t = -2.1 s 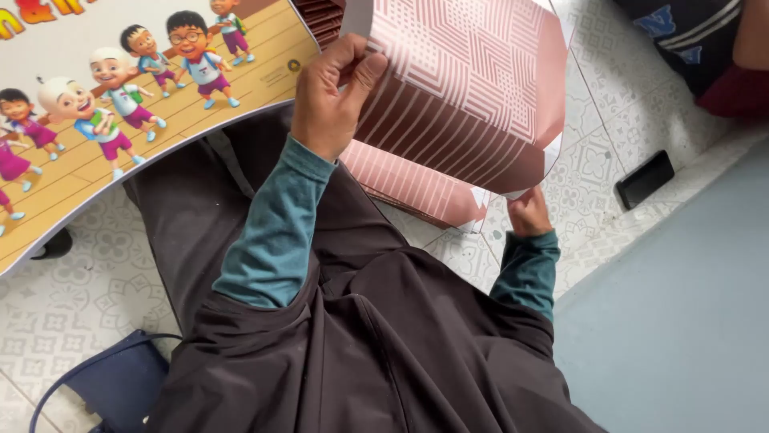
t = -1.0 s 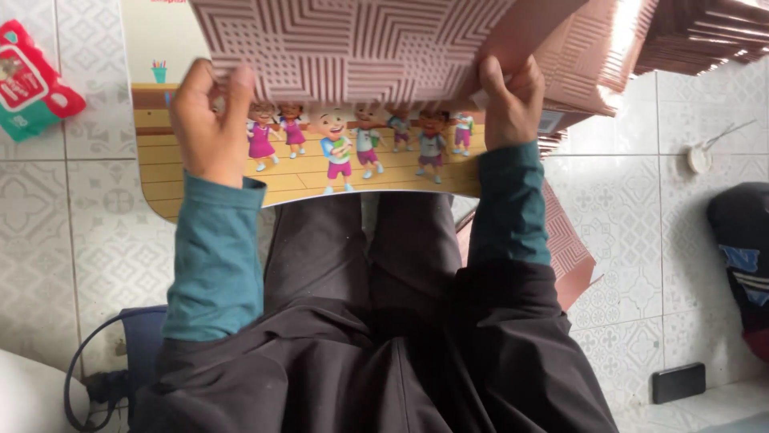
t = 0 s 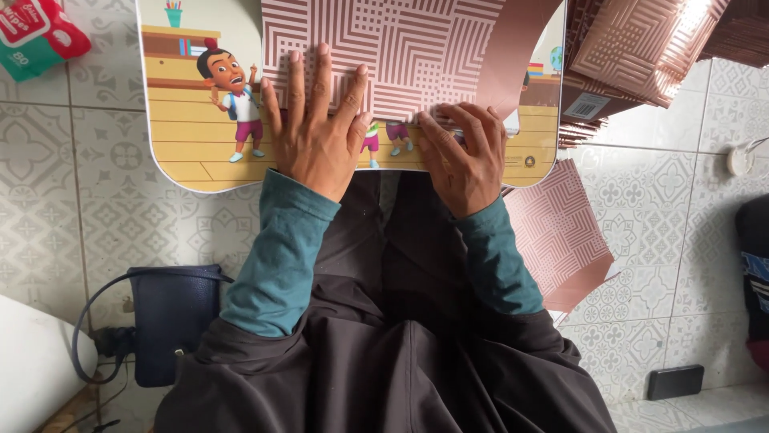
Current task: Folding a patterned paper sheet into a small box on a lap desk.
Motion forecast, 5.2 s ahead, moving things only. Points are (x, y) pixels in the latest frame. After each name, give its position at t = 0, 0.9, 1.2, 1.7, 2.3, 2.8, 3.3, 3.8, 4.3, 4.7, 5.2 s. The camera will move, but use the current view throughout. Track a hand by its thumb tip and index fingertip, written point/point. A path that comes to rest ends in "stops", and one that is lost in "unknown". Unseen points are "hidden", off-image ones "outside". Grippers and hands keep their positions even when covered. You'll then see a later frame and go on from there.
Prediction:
pink patterned paper sheet: (390, 54) (397, 61) (395, 68) (394, 68) (400, 62) (345, 112) (340, 98) (331, 97) (361, 84) (349, 90) (352, 104)
left hand: (369, 111)/(366, 67) (362, 115)/(374, 70) (314, 104)/(326, 59) (287, 109)/(291, 69) (345, 113)/(369, 64) (379, 171)/(384, 127) (381, 153)/(371, 103) (380, 154)/(366, 100) (375, 155)/(362, 106) (381, 156)/(368, 106) (387, 175)/(378, 129)
right hand: (418, 137)/(420, 114) (390, 142)/(392, 118) (469, 152)/(473, 135) (421, 157)/(419, 152) (397, 146)/(398, 137) (373, 222)/(371, 211) (368, 193)/(368, 183) (322, 12)/outside unknown

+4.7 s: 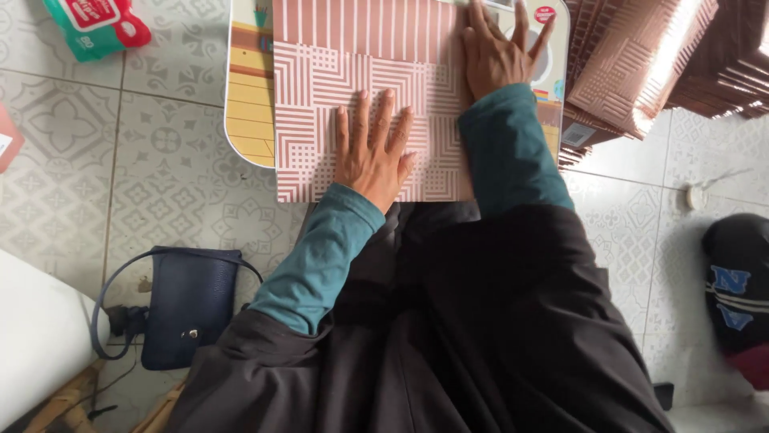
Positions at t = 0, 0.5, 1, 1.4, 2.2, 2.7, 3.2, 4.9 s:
pink patterned paper sheet: (387, 96) (391, 108) (464, 109) (463, 120) (448, 85) (447, 80) (453, 81) (455, 83)
left hand: (413, 155)/(407, 109) (417, 173)/(414, 130) (373, 155)/(366, 117) (413, 130)/(396, 105) (396, 72)/(387, 30) (398, 76)/(390, 40) (403, 89)/(394, 49) (400, 150)/(400, 94)
right hand: (461, 32)/outside (414, 16)/outside (593, 94)/(611, 83) (534, 124)/(536, 130) (512, 79)/(531, 35) (408, 19)/outside (417, 27)/outside unknown

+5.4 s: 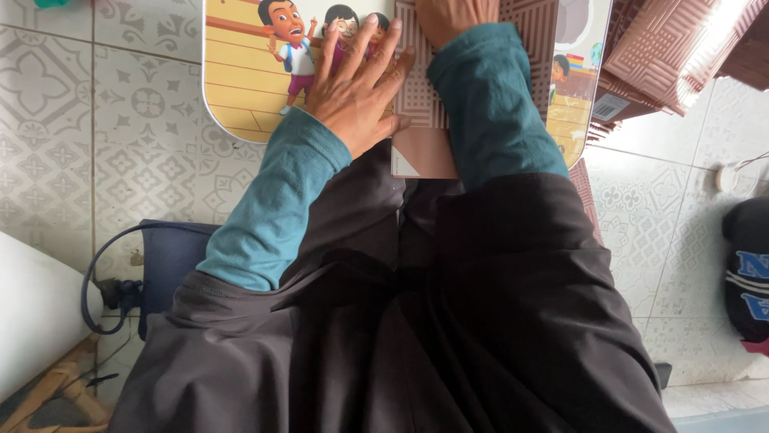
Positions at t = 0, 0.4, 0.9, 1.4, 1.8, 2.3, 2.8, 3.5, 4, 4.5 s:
pink patterned paper sheet: (469, 48) (473, 59) (474, 71) (477, 76) (481, 78) (480, 73) (483, 55) (472, 43) (476, 46) (475, 53)
left hand: (397, 117)/(407, 55) (403, 119)/(403, 55) (399, 127)/(408, 52) (397, 130)/(410, 50) (440, 67)/(442, 46) (444, 44)/(455, 5) (491, 43)/outside (501, 55)/(528, 8) (476, 50)/outside (478, 50)/outside

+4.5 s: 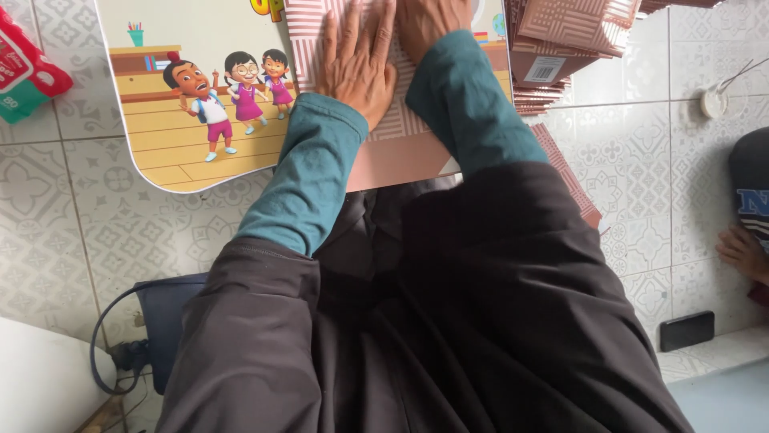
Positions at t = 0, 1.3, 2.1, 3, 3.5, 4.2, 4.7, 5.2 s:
pink patterned paper sheet: (379, 66) (379, 65) (454, 367) (485, 342) (476, 333) (480, 288) (487, 292) (481, 289)
left hand: (383, 63)/outside (398, 60)/(406, 18) outside/(395, 347) (427, 401)/(428, 419) (420, 380)/(416, 395) (422, 360)/(434, 338) (427, 364)/(429, 355) (435, 369)/(434, 378)
right hand: (401, 12)/outside (430, 185)/(426, 164) (523, 427)/(544, 432) (471, 396)/(467, 382) (510, 374)/(454, 337) (442, 362)/(445, 307) (446, 355)/(446, 336) (440, 354)/(448, 350)

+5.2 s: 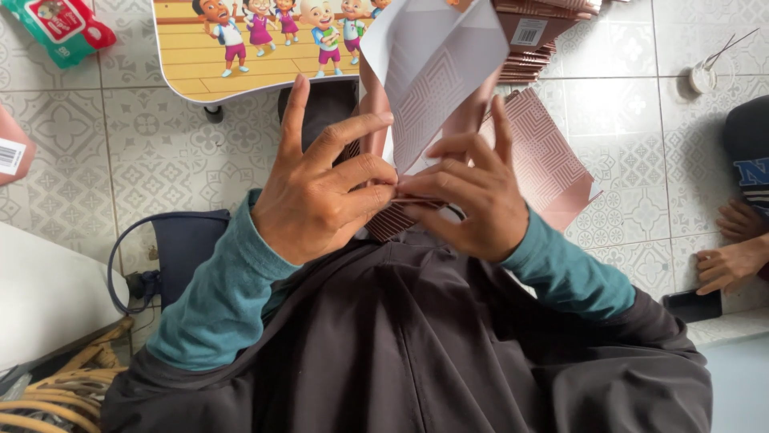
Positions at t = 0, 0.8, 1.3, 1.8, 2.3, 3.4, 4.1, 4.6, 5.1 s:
pink patterned paper sheet: (427, 114) (450, 139) (406, 133) (410, 141) (425, 159) (414, 230) (418, 223) (437, 197) (422, 118)
left hand: (390, 184)/(388, 190) (396, 155)/(394, 177) (416, 187)/(403, 176) (419, 192)/(410, 184) (409, 190)/(409, 196) (400, 176)/(413, 179) (393, 179)/(398, 176) (375, 142)/(378, 27) (419, 199)/(414, 209)
right hand: (402, 201)/(406, 187) (420, 200)/(430, 171) (436, 192)/(444, 164) (435, 194)/(448, 187) (429, 199)/(434, 195) (439, 171)/(444, 156) (416, 162)/(415, 169) (492, 125)/(487, 119) (442, 267)/(430, 145)

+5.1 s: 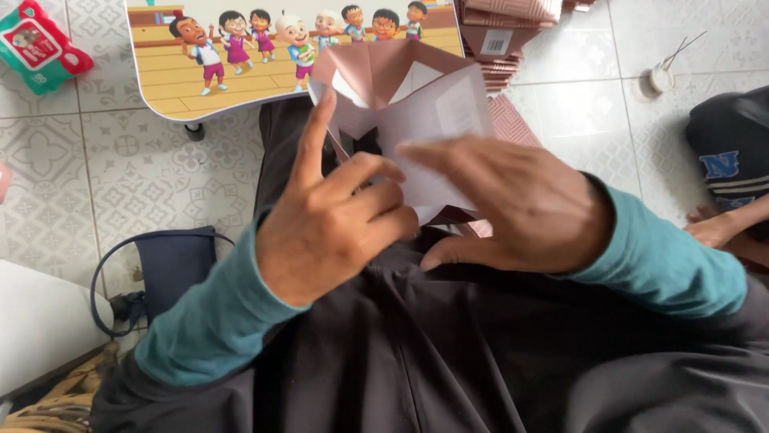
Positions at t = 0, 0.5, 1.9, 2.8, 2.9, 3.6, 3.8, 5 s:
pink patterned paper sheet: (402, 126) (410, 155) (407, 141) (395, 176) (388, 180) (390, 183) (395, 178) (408, 152)
left hand: (404, 204)/(400, 214) (389, 195)/(383, 188) (389, 179)/(375, 189) (400, 166)/(396, 184) (387, 179)/(387, 180) (401, 198)/(399, 202) (389, 202)/(400, 211) (414, 180)/(412, 187)
right hand: (430, 268)/(410, 151) (463, 227)/(424, 200) (417, 198)/(407, 189) (443, 204)/(442, 162) (450, 194)/(450, 162) (445, 197)/(447, 174) (444, 203)/(452, 191) (429, 190)/(426, 177)

